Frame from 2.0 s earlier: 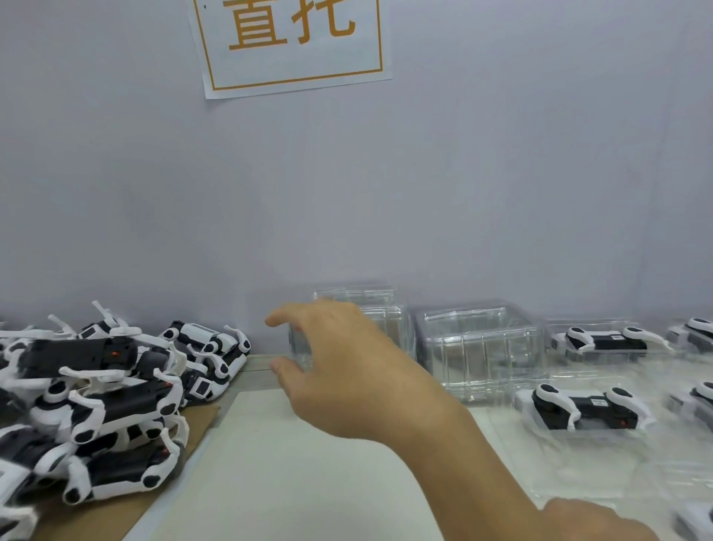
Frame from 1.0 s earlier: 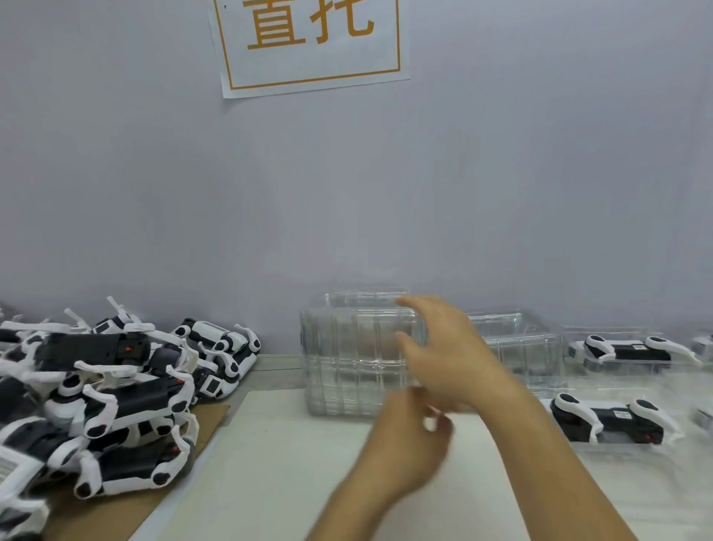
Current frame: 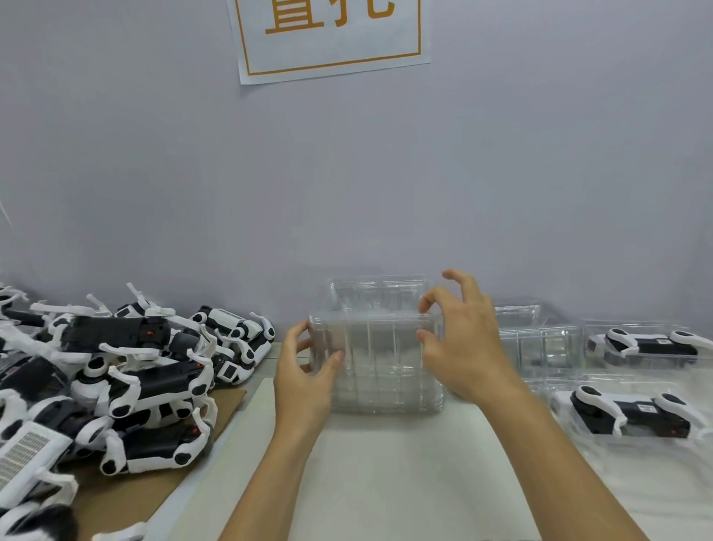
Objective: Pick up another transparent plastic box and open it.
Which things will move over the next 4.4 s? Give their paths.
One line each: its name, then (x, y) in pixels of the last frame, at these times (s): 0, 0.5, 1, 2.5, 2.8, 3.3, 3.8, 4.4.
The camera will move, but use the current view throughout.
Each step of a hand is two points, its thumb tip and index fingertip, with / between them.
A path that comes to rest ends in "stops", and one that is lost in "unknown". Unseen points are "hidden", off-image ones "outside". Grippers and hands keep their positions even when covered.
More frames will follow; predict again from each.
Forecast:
stack of clear plastic boxes: (377, 351) (377, 358) (377, 364) (389, 383) (384, 363) (384, 358) (387, 346) (374, 323)
clear plastic box: hidden hidden (380, 320) (383, 307) (379, 241) (458, 193) (442, 211) (402, 266)
left hand: (341, 349)/(315, 318) (364, 367)/(318, 335) (377, 398)/(325, 323) (369, 372)/(335, 336) (355, 355)/(328, 344) (400, 361)/(377, 377) (424, 435)/(423, 370) (303, 349)/(315, 339)
right hand: (419, 330)/(417, 313) (363, 348)/(376, 320) (371, 342)/(379, 335) (384, 306)/(385, 300) (418, 255)/(420, 240) (526, 197)/(489, 210) (510, 206)/(475, 217) (457, 256)/(441, 265)

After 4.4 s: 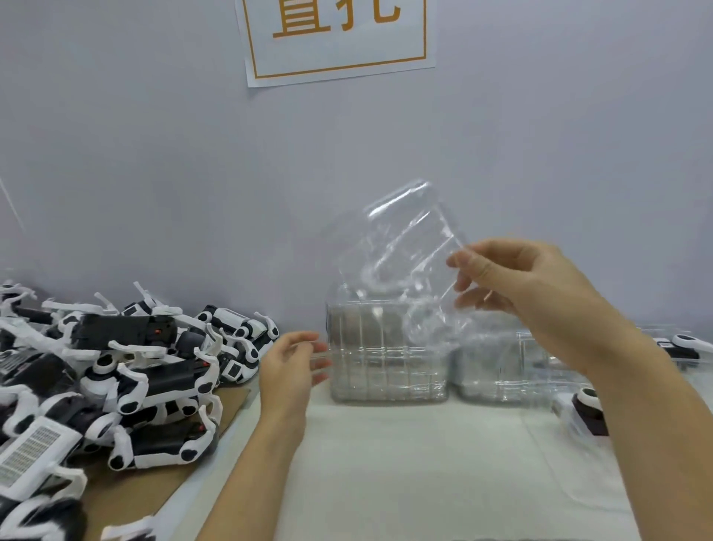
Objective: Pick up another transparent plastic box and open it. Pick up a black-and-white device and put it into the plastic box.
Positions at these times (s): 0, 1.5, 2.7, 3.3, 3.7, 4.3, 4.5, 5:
clear plastic box: (407, 268) (379, 445) stops
black-and-white robot dog device: (125, 332) (125, 332) (322, 306) (415, 298) (420, 300) (370, 329) (362, 324) (364, 318)
left hand: (307, 349)/(319, 338) (230, 346)/(223, 345) (347, 288)/(372, 333) (381, 315)/(407, 365) (360, 300)/(359, 305) (385, 329)/(369, 317) (358, 301)/(361, 314) (323, 286)/(355, 309)
right hand: (461, 259)/(445, 268) (361, 413)/(362, 405) (392, 305)/(361, 340) (411, 292)/(389, 310) (403, 309)/(404, 292) (381, 360)/(354, 308) (362, 347)/(358, 295) (376, 325)/(378, 299)

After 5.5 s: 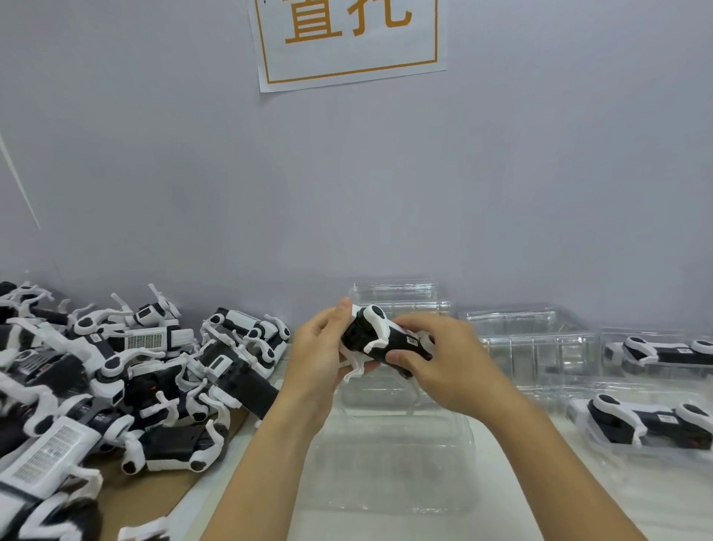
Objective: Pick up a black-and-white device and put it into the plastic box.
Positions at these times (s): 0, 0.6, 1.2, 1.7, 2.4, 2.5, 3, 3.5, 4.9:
black-and-white robot dog device: (385, 340) (381, 358) (372, 381) (381, 401) (386, 402) (387, 402) (387, 406) (387, 410) (389, 414)
left hand: (348, 299)/(374, 319) (331, 385)/(348, 375) (333, 390)/(359, 388) (335, 387)/(354, 378) (352, 377)/(363, 391) (351, 377)/(361, 390) (350, 386)/(357, 392) (350, 401)/(355, 392) (381, 427)/(368, 403)
right hand: (389, 352)/(382, 337) (389, 374)/(382, 355) (379, 387)/(370, 366) (390, 408)/(381, 387) (397, 410)/(389, 407) (395, 410)/(388, 409) (389, 412)/(384, 409) (388, 413)/(389, 410) (387, 416)/(378, 397)

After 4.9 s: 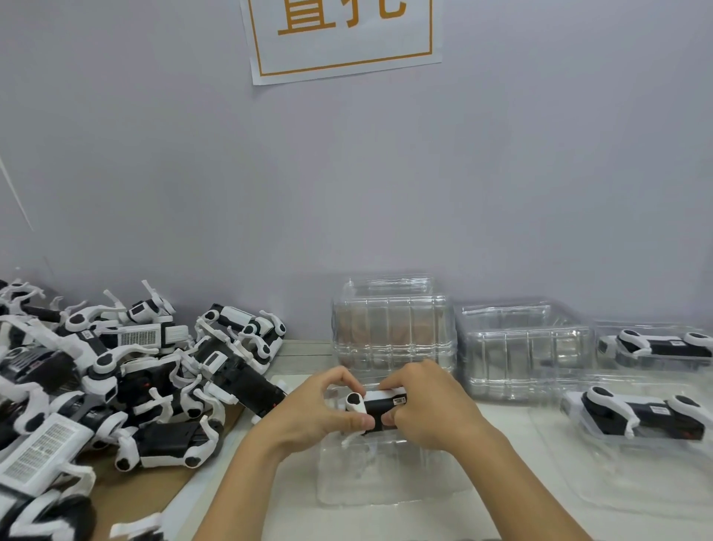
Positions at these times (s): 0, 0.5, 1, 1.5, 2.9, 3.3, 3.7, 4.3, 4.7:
black-and-white robot dog device: (384, 408) (385, 409) (393, 410) (394, 410) (383, 417) (392, 416) stops
left hand: (376, 421)/(363, 398) (382, 407)/(361, 399) (389, 397)/(376, 390) (390, 408)/(377, 394) (344, 354)/(360, 370) (344, 372)/(362, 373) (341, 382)/(362, 376) (395, 394)/(384, 396) (390, 395)/(380, 400)
right hand: (382, 410)/(374, 392) (383, 414)/(373, 396) (408, 402)/(397, 367) (425, 393)/(427, 396) (346, 418)/(341, 397) (413, 397)/(408, 394) (412, 394)/(408, 394) (389, 404)/(384, 397) (388, 404)/(384, 398)

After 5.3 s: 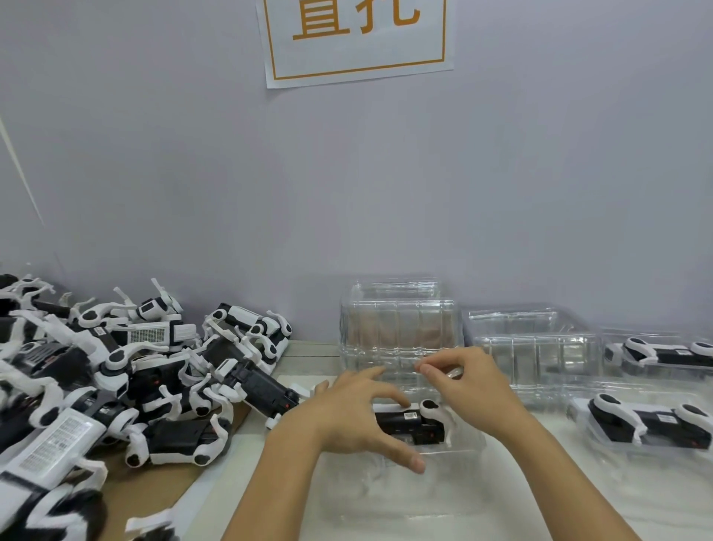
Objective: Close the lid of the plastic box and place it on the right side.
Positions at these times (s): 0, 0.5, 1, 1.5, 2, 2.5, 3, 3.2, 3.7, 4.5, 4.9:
clear plastic box: (401, 444) (403, 442) (419, 343) (412, 320) (406, 302) (391, 270) (321, 271) (320, 272) (321, 277) (364, 315) (356, 317)
black-and-white robot dog device: (403, 424) (407, 421) (417, 333) (409, 306) (406, 289) (370, 268) (335, 271) (333, 272) (336, 275) (377, 312) (367, 313)
left hand: (424, 467)/(414, 402) (427, 469)/(420, 401) (440, 402)/(428, 305) (422, 385)/(408, 313) (418, 365)/(405, 296) (389, 296)/(362, 264) (281, 276)/(343, 276) (280, 281)/(342, 279) (276, 285)/(336, 280) (316, 306)/(368, 305) (306, 307)/(382, 288)
right hand: (420, 365)/(411, 367) (417, 370)/(407, 372) (441, 298)/(435, 268) (432, 300)/(442, 256) (445, 284)/(461, 229) (506, 231)/(460, 221) (374, 320)/(370, 306) (370, 323)/(370, 310) (367, 319)/(370, 310) (390, 280)/(389, 260) (377, 283)/(375, 259)

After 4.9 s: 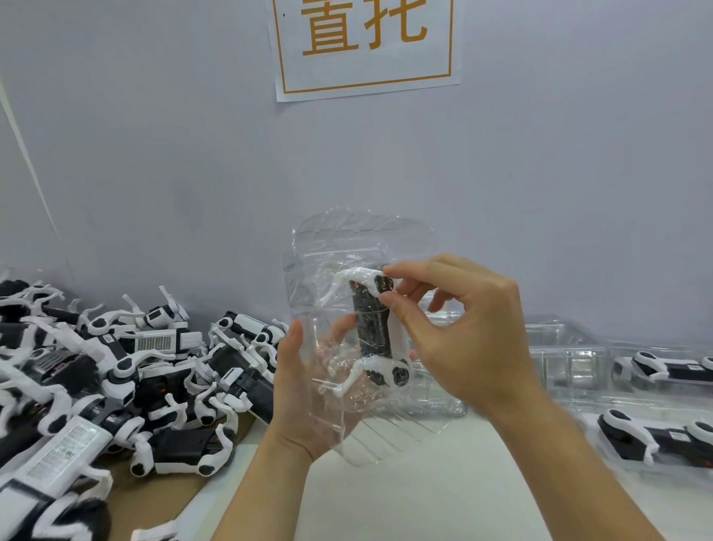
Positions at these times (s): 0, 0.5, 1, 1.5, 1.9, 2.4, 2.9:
clear plastic box: (363, 329) (339, 283) (331, 284) (387, 332) (402, 364) (427, 387) (412, 385)
black-and-white robot dog device: (374, 325) (353, 282) (348, 283) (385, 323) (402, 354) (430, 369) (410, 362)
left hand: (313, 318)/(389, 300) (294, 288)/(353, 285) (297, 282)/(347, 284) (377, 320)/(384, 318) (427, 397)/(406, 347) (440, 350)/(410, 308) (382, 350)/(385, 358)
right hand: (384, 296)/(383, 272) (379, 314)/(377, 280) (378, 331)/(373, 310) (425, 343)/(418, 337) (461, 275)/(449, 292) (450, 347)/(462, 315) (440, 337)/(460, 313)

